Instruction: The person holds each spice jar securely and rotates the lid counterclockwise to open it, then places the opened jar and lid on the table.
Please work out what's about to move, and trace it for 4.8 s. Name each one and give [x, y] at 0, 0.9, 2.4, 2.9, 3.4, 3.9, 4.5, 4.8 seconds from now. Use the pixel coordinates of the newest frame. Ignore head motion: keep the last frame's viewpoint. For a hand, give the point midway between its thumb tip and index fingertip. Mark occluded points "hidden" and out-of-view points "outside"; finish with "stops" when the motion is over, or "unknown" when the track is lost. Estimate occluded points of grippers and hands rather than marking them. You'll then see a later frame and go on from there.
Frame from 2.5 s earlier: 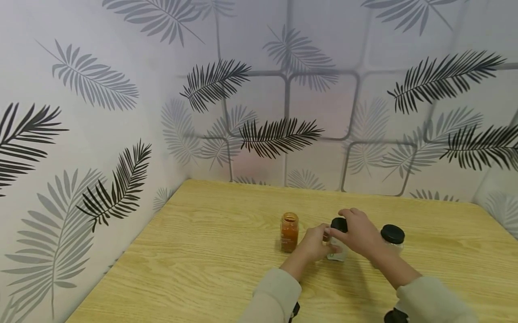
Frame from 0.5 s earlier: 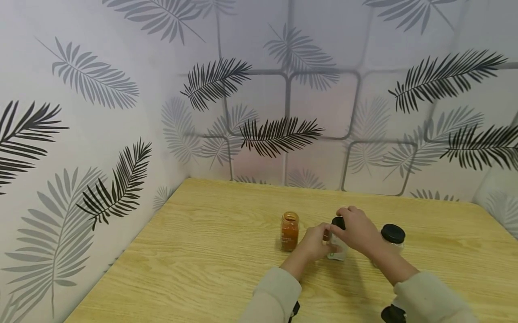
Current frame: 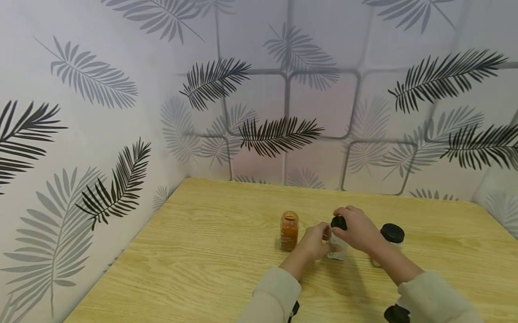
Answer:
black lid of the white spice jar: [339, 223] [339, 224] [339, 224] [341, 224] [344, 221] [348, 220] [353, 229] [356, 239]
right hand: [328, 217] [328, 217] [328, 219] [328, 219] [331, 215] [334, 214] [340, 222] [343, 231]

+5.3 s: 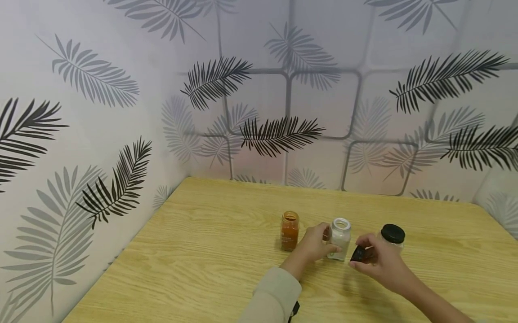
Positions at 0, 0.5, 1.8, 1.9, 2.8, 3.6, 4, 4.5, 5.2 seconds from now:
black lid of the white spice jar: [359, 255] [351, 268] [342, 285] [342, 287] [343, 292] [343, 291] [343, 291] [346, 294] [346, 294]
left hand: [333, 233] [332, 233] [332, 233] [333, 233] [333, 233] [333, 233] [333, 233] [329, 235] [320, 247]
right hand: [346, 246] [340, 260] [333, 275] [333, 277] [332, 283] [331, 282] [331, 282] [334, 279] [354, 259]

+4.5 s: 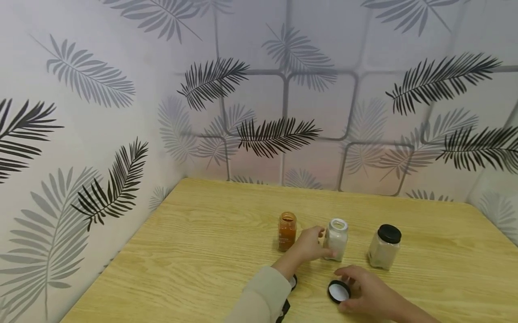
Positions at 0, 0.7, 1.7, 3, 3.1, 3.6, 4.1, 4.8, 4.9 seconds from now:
left hand: [326, 235] [317, 248] [365, 255] [373, 238] [374, 238] stops
right hand: [331, 279] [351, 259] [387, 243] [374, 221] [374, 221] [372, 224] stops

